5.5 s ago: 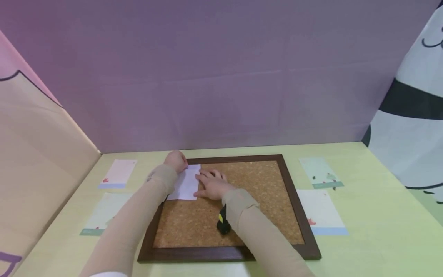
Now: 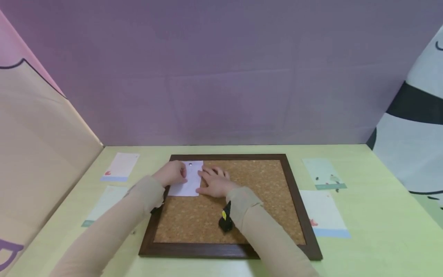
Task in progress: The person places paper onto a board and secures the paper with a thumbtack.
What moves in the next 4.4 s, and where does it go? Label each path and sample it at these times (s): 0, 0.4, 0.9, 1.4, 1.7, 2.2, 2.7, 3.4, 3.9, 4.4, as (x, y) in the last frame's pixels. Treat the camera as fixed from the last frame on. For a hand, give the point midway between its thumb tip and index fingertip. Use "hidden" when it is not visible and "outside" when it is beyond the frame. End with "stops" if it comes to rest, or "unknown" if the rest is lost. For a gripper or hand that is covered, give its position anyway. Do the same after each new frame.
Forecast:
left hand: (186, 180) (182, 187) (180, 188) (176, 193) (164, 187) (127, 170) (122, 169) (119, 167) (117, 167) (118, 173)
right hand: (198, 180) (198, 186) (202, 199) (206, 205) (212, 212) (214, 222) (215, 226) stops

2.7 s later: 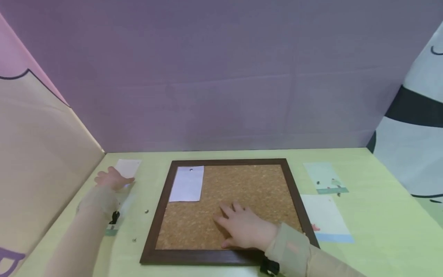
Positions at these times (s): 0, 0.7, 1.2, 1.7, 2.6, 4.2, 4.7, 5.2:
white note paper with pink heart and blue border: (126, 169) (126, 169) (126, 169) (128, 171) (128, 171) hidden hidden (139, 162)

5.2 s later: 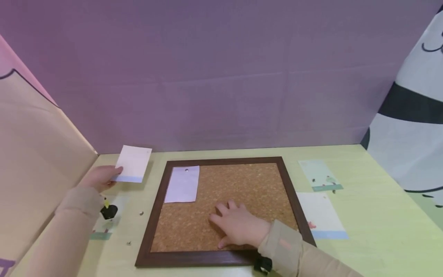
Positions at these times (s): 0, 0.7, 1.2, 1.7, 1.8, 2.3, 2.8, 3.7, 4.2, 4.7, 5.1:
white note paper with pink heart and blue border: (132, 164) (157, 177) (172, 190) (174, 200) (174, 202) (177, 211) (177, 221) stops
left hand: (123, 170) (145, 179) (160, 192) (161, 203) (162, 205) (161, 214) (161, 223) (160, 226) stops

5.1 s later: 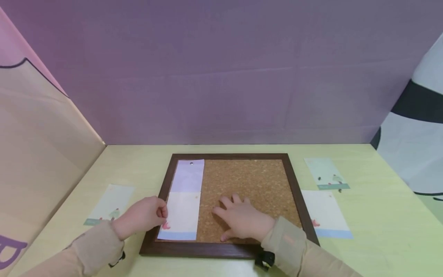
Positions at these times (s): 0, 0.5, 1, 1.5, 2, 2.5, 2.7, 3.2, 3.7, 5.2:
left hand: (166, 220) (166, 221) (167, 221) (166, 222) (169, 217) (175, 209) (175, 209) (173, 210) (175, 211) (151, 207)
right hand: (216, 225) (217, 225) (217, 225) (217, 225) (217, 226) (217, 225) (216, 226) (200, 219) stops

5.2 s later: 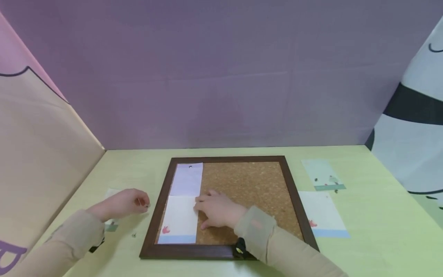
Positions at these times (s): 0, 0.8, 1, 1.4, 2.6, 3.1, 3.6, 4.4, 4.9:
metal thumbtack: (147, 210) (148, 210) (149, 210) (151, 208) (154, 201) stops
left hand: (151, 210) (149, 211) (150, 210) (152, 209) (157, 201) (157, 198) (160, 201) stops

